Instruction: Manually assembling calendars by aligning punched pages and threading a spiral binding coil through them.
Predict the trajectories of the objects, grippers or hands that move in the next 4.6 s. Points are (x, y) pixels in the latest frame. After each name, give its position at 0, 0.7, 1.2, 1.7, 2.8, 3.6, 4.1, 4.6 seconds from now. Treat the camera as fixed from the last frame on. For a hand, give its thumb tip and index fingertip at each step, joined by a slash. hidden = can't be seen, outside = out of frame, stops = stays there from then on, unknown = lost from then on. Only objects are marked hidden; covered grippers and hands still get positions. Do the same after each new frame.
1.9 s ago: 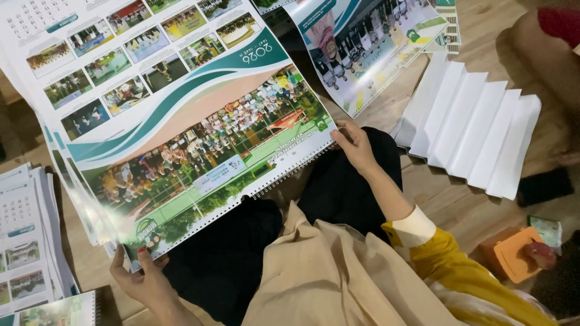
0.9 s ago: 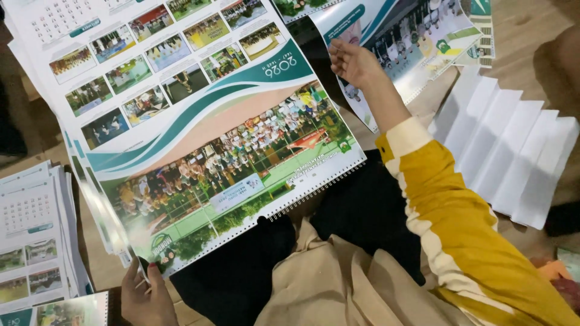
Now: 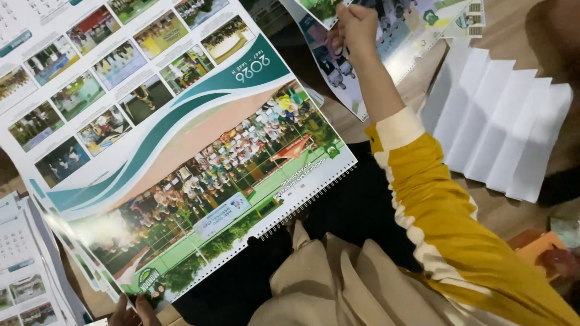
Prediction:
2026 calendar with green group-photo cover: (159, 122) (154, 119) (154, 121) (156, 122) (155, 121) (158, 121) (148, 124) (152, 135)
2026 calendar with green group-photo cover: (324, 11) (374, 29) (379, 48) (376, 42) (364, 12) outside (298, 12) (298, 12)
calendar with gray-blue photo page: (394, 45) (394, 45) (394, 45) (353, 105) (352, 54) (255, 7) hidden hidden
left hand: (144, 290)/(129, 293) (139, 294)/(118, 299) (140, 294)/(117, 301) (140, 293)/(119, 300) (138, 292)/(117, 297) (140, 294)/(119, 297) (143, 301)/(115, 304) (138, 299)/(116, 304)
right hand: (337, 7)/(349, 26) (388, 49)/(385, 53) (393, 109)/(393, 108) (388, 79)/(388, 96) (369, 31)/(387, 17) outside (348, 103)/(328, 112) (333, 172)/(337, 133)

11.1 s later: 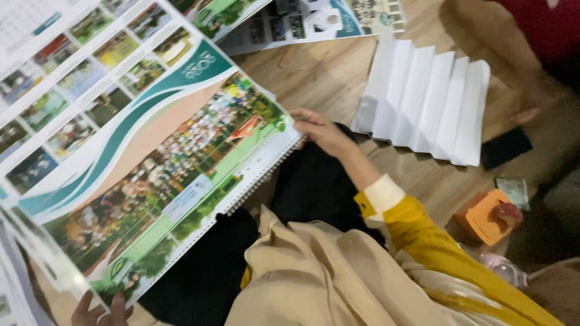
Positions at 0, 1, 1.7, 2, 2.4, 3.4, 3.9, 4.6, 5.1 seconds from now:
2026 calendar with green group-photo cover: (122, 122) (155, 145) (174, 150) (177, 148) (184, 145) (153, 155) (152, 157) (145, 154) (146, 148)
left hand: (119, 295)/(88, 300) (54, 287)/(45, 271) (120, 259)/(84, 250) (120, 255)/(92, 246) (162, 271)/(118, 264) (162, 270)/(119, 262) (161, 270)/(119, 262) (164, 270)/(120, 262) (151, 271)/(118, 268)
right hand: (294, 126)/(285, 116) (266, 85)/(251, 76) (258, 80)/(254, 59) (281, 95)/(284, 73) (295, 109)/(303, 95) (237, 175)/(235, 168) (237, 172)/(236, 169) (245, 171)/(243, 160) (294, 108)/(289, 111)

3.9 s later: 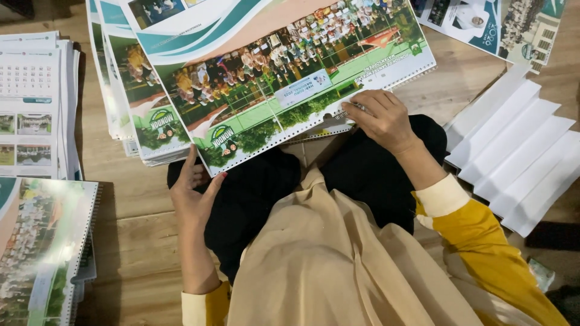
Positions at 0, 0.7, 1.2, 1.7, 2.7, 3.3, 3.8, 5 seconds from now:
2026 calendar with green group-photo cover: (272, 54) (269, 47) (262, 44) (268, 39) (290, 29) (276, 52) stops
white spiral binding coil: hidden hidden hidden hidden hidden (527, 89) (257, 166) (249, 168)
left hand: (222, 174)/(189, 147) (224, 175)/(190, 147) (217, 170)/(185, 153) (219, 168)/(214, 161) (202, 170)/(186, 160) (229, 190)/(233, 186) (250, 188)/(243, 156) (228, 183)/(233, 177)
right hand: (345, 111)/(345, 107) (353, 113)/(357, 101) (423, 73)/(408, 76) (423, 78)/(409, 77) (502, 131)/(497, 139) (522, 91)/(520, 95) (302, 148)/(297, 142) (290, 144)/(286, 142)

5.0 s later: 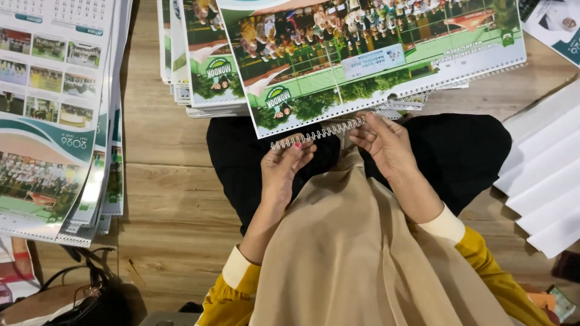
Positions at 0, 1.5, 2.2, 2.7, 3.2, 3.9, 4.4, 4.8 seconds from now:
2026 calendar with green group-photo cover: (367, 45) (367, 45) (372, 42) (368, 44) (279, 49) (249, 69) (142, 150) (105, 155)
white spiral binding coil: (319, 133) (316, 125) (318, 124) (323, 129) (228, 168) (172, 176) hidden hidden
left hand: (298, 144)/(301, 139) (283, 132)/(283, 133) (282, 126)/(279, 131) (283, 124)/(279, 127) (252, 151)/(245, 150) (190, 170)/(183, 175) (60, 299)/(35, 300) unknown
right hand: (369, 115)/(361, 113) (363, 109)/(358, 118) (364, 101)/(368, 113) (361, 106)/(366, 112) (420, 131)/(398, 127) (319, 168)/(313, 151) (332, 161)/(321, 150) (394, 106)/(385, 102)

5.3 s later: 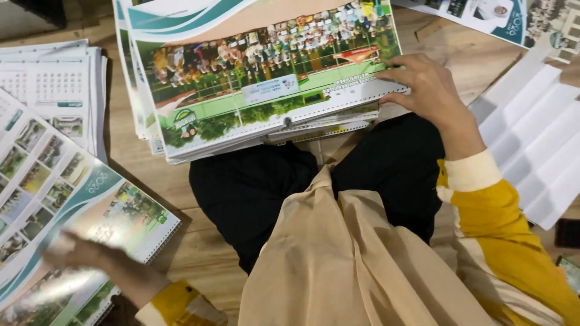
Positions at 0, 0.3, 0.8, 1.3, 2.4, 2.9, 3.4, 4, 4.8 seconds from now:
2026 calendar with green group-photo cover: (59, 226) (85, 216) stops
loose punched calendar pages: (263, 59) (278, 56) (292, 50) (286, 56) (289, 54) (312, 38) (303, 24) (294, 29) (298, 32)
left hand: (62, 230)/(41, 258) (292, 129)/(281, 100) (296, 88)/(320, 68) (309, 81)/(311, 73) (324, 118)/(326, 106) (322, 85)/(322, 91) (329, 57)/(340, 62) (330, 53)/(328, 52) (331, 78)/(330, 77)
right hand: (383, 100)/(381, 75) (384, 67)/(391, 66) (413, 79)/(408, 76) (442, 27)/(423, 23) (407, 85)/(414, 81) (421, 68)/(410, 65) (411, 80)/(410, 68) (422, 76)/(414, 64) (422, 76)/(410, 86)

